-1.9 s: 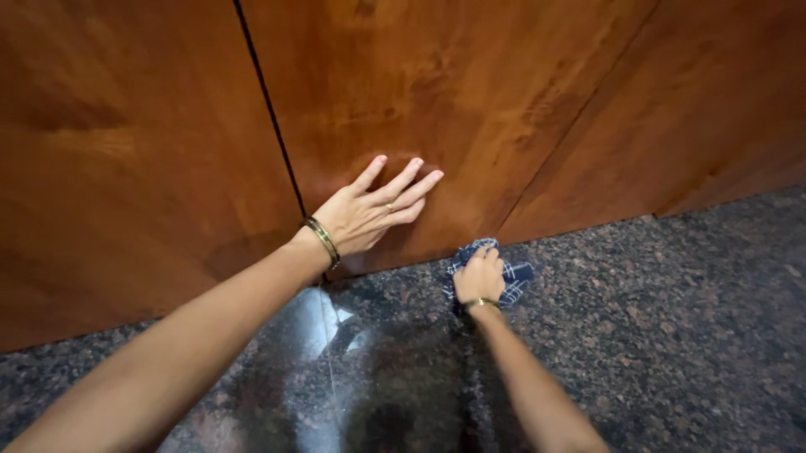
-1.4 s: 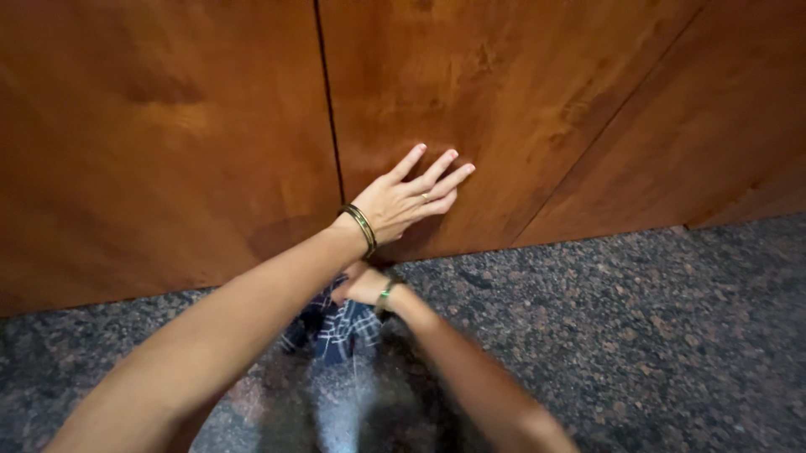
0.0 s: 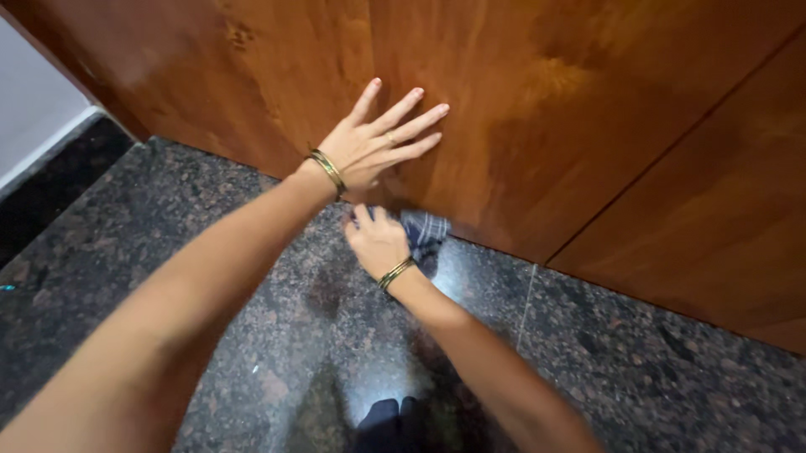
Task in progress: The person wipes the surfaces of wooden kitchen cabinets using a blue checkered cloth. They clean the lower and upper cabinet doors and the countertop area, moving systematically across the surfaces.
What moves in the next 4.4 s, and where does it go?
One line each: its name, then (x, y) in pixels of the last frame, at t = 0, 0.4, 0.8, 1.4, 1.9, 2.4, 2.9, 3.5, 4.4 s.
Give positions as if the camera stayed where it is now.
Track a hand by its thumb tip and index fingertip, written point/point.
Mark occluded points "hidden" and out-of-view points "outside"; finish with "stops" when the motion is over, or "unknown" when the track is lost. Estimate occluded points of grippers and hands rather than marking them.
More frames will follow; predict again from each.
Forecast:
blue checkered cloth: (416, 230) (471, 241) (666, 305) (748, 417) (762, 309) outside outside hidden hidden
left hand: (385, 155)/(440, 133) (430, 201)/(480, 187) (494, 221)/(548, 218) (614, 211)/(674, 223) (597, 220)/(674, 221) (632, 280)/(695, 283) outside unknown
right hand: (352, 226)/(345, 212) (417, 247)/(417, 236) (618, 314)/(601, 287) (797, 393)/outside (804, 303)/outside outside outside unknown

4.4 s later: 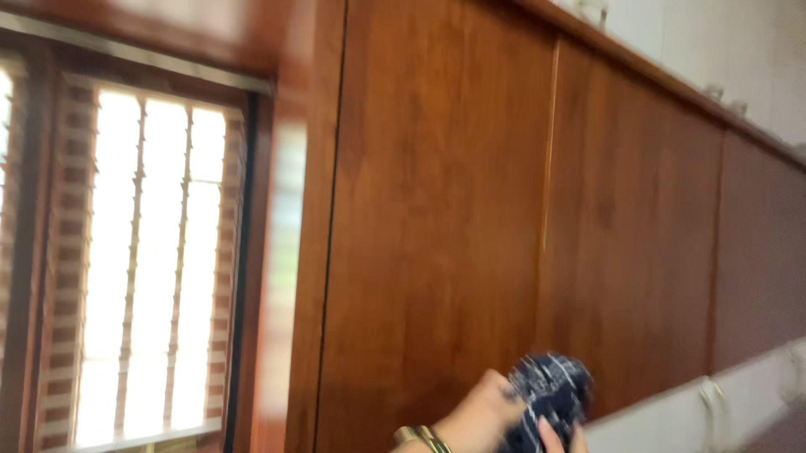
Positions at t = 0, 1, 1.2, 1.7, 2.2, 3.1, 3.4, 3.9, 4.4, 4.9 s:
blue checkered cloth: (549, 396) (496, 122) (541, 91) (564, 47) (554, 38) outside outside outside outside hidden
left hand: (527, 387)/(529, 377) (375, 119)/(371, 56) (381, 95)/(376, 25) (421, 75)/(396, 2) (417, 66)/outside outside outside outside outside unknown
right hand: (537, 391)/(563, 362) (482, 102)/(495, 60) (537, 59)/(580, 19) (558, 10)/outside outside outside outside outside outside unknown

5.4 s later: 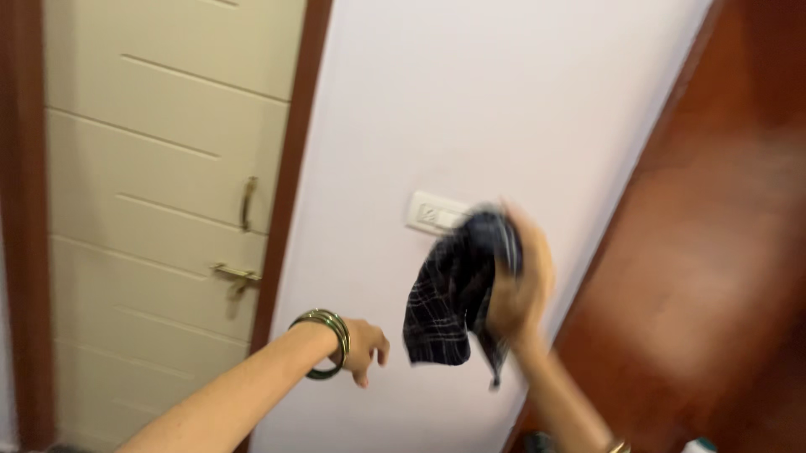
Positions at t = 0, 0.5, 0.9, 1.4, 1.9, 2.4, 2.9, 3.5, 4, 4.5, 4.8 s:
blue checkered cloth: (460, 289) (374, 427) (382, 421) (331, 452) (389, 420) (506, 419) outside hidden hidden outside outside
left hand: (359, 386)/(378, 362) (265, 357)/(287, 332) (330, 405)/(350, 385) (344, 344)/(351, 356) outside (429, 430)/(448, 373) outside outside outside (743, 33)/outside (725, 31)/outside
right hand: (486, 257)/(480, 224) (407, 387)/(401, 380) (465, 388)/(452, 376) (396, 407)/(382, 413) (437, 373)/(416, 374) (548, 379)/(529, 383) unknown

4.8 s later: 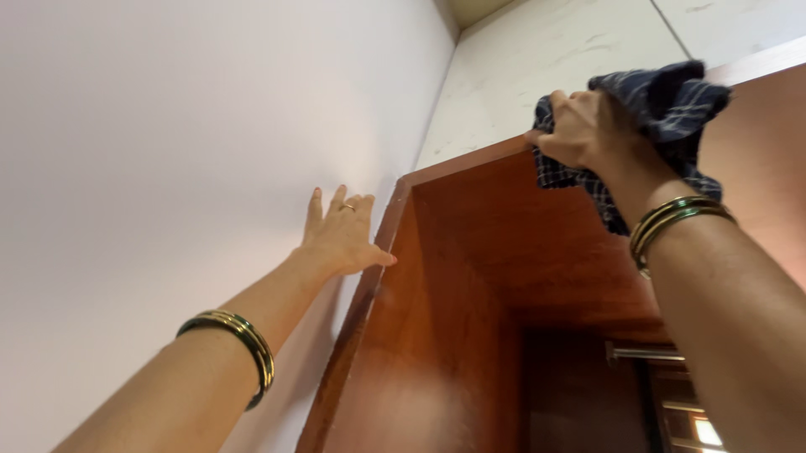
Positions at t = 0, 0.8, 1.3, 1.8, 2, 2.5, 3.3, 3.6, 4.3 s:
blue checkered cloth: (642, 132) (459, 184) (443, 186) (491, 170) (499, 181) (459, 191) (462, 256) (430, 325) outside
left hand: (391, 264)/(366, 195) (374, 254)/(377, 178) (370, 262)/(376, 186) (364, 250)/(374, 178) (364, 261)/(376, 185) (373, 251)/(383, 180) (370, 258)/(385, 186) (382, 259)/(382, 179) outside
right hand: (506, 129)/(550, 96) (388, 177)/(402, 141) (400, 155)/(401, 120) (432, 132)/(436, 91) (446, 154)/(451, 150) (409, 167)/(413, 138) (440, 185)/(431, 172) (429, 246)/(416, 225) outside

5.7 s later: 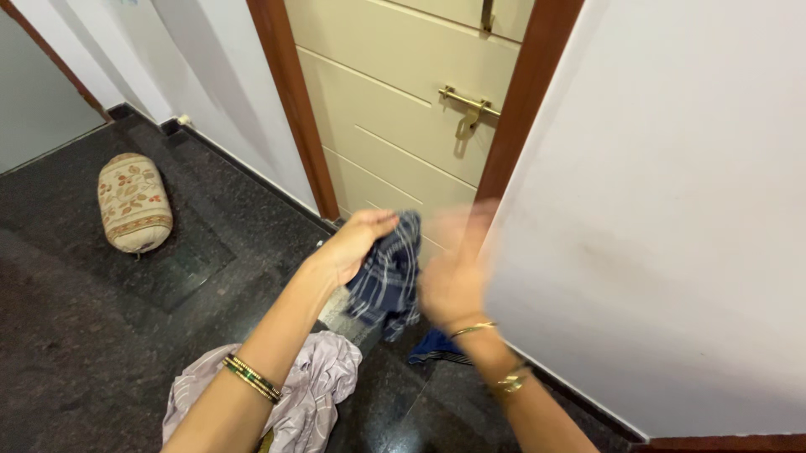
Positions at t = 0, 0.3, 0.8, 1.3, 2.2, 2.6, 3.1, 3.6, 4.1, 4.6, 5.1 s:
blue checkered cloth: (385, 277) (404, 284) (586, 259) (684, 327) hidden hidden hidden hidden hidden hidden hidden
left hand: (396, 223)/(407, 226) (430, 237)/(432, 247) (414, 231)/(419, 202) (585, 236)/(597, 223) unknown
right hand: (432, 268)/(444, 229) (469, 307)/(470, 265) (560, 257)/(547, 244) (703, 308)/(652, 283) unknown

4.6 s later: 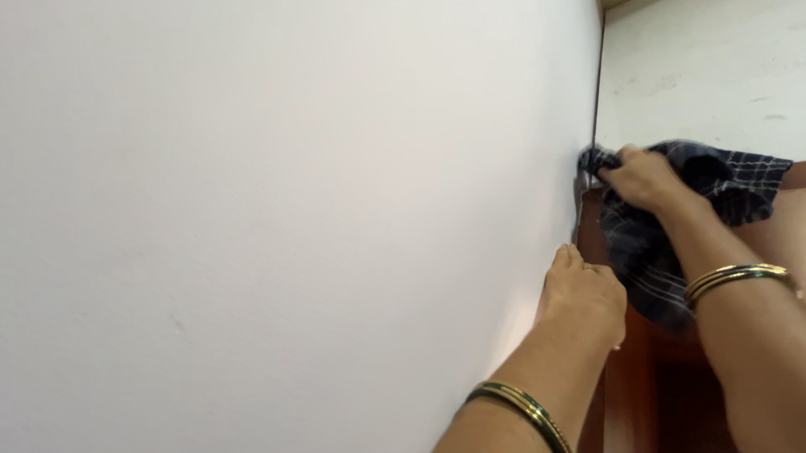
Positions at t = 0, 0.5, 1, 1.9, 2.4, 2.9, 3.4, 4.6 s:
blue checkered cloth: (680, 208) (679, 203) (733, 217) (720, 225) outside hidden hidden hidden
left hand: (612, 338)/(598, 278) (618, 343)/(599, 280) (622, 260)/(611, 207) (587, 305)/(586, 261) (587, 301)/(587, 260) outside unknown
right hand: (592, 167)/(610, 141) (615, 152)/(628, 132) (617, 197)/(613, 168) (681, 224)/(633, 193) outside unknown

